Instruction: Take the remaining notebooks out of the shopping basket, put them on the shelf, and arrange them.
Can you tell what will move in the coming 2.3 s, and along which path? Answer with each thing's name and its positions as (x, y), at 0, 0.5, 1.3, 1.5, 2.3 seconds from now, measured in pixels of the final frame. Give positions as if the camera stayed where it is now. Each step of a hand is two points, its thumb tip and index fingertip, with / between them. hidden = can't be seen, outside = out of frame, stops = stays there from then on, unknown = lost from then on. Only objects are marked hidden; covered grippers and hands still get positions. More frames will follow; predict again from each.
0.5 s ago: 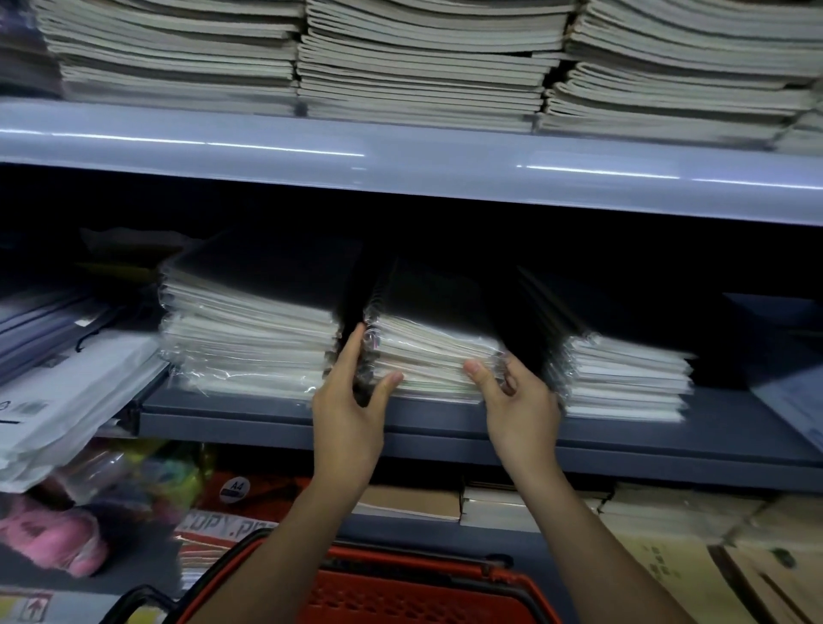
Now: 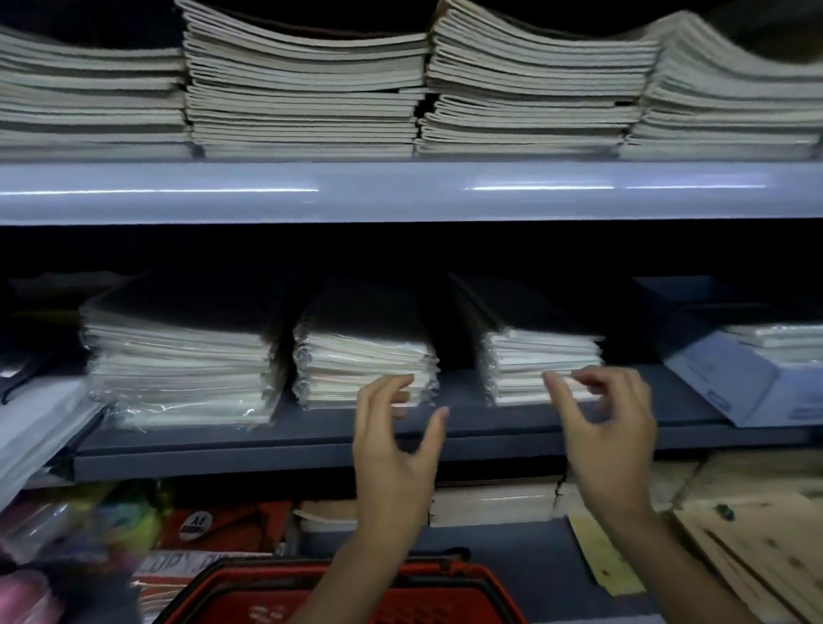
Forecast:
left hand: (440, 409)/(418, 375) (541, 387)/(465, 326) (510, 388)/(467, 334) (478, 403)/(455, 347) (324, 388)/(297, 371)
right hand: (550, 378)/(570, 371) (548, 380)/(568, 343) (545, 400)/(567, 345) (558, 389)/(592, 360) (403, 395)/(436, 361)

